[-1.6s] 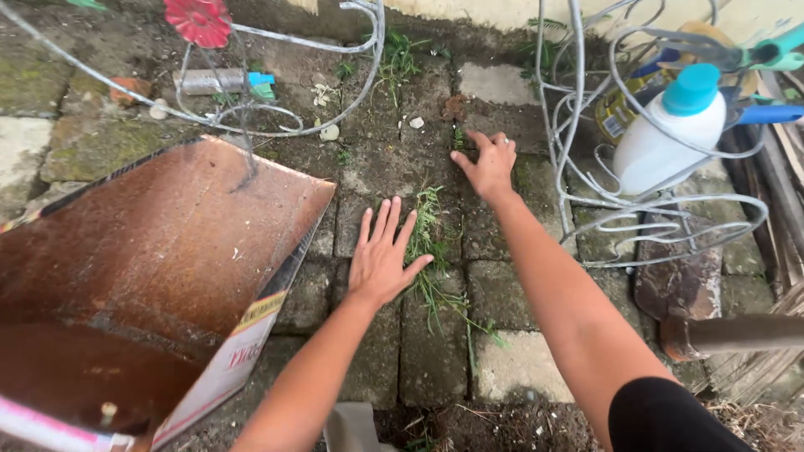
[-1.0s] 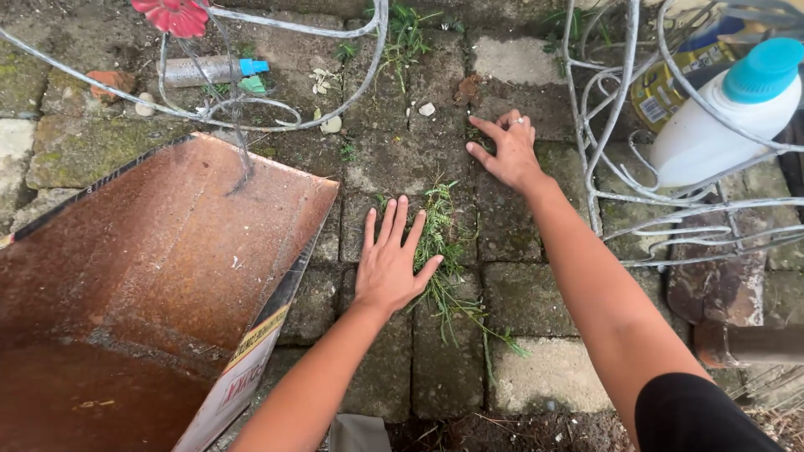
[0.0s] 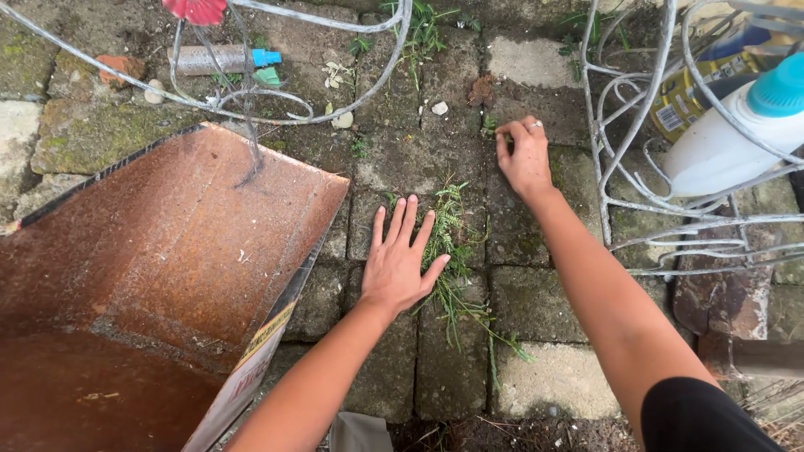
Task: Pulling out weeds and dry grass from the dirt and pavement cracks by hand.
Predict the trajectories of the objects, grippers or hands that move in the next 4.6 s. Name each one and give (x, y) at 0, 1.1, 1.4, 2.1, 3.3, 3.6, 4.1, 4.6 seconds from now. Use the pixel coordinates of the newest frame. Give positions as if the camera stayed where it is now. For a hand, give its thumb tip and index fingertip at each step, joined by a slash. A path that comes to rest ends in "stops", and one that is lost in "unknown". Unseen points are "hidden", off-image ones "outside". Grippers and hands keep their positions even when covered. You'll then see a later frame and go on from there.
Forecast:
tuft of green weeds and dry grass: (422, 33) (422, 33) (422, 33) (422, 33) (437, 6) (434, 4) (443, 23) (435, 2)
right hand: (500, 136)/(503, 132) (500, 139)/(505, 126) (499, 136)/(503, 132) (522, 120)/(521, 112) (423, 47)/(423, 27) (423, 44)/(427, 31) (440, 66)/(443, 66) (425, 37)/(418, 25)

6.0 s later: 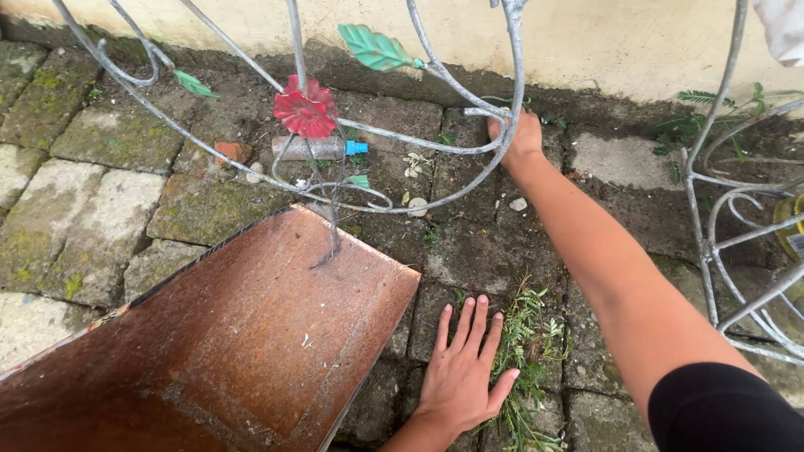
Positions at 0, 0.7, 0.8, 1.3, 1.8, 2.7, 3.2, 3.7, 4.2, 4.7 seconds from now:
tuft of green weeds and dry grass: (523, 110) (449, 121) (447, 118) hidden hidden (533, 115) (500, 119) (464, 123) (520, 180) (605, 267)
right hand: (501, 131)/(500, 125) (437, 148)/(430, 139) (438, 145)/(436, 140) (476, 139)/(476, 137) (539, 117)/(566, 120) (506, 126)/(512, 127) (472, 136)/(477, 118) (447, 148)/(442, 134) (460, 142)/(460, 119) (567, 251)/(568, 250)

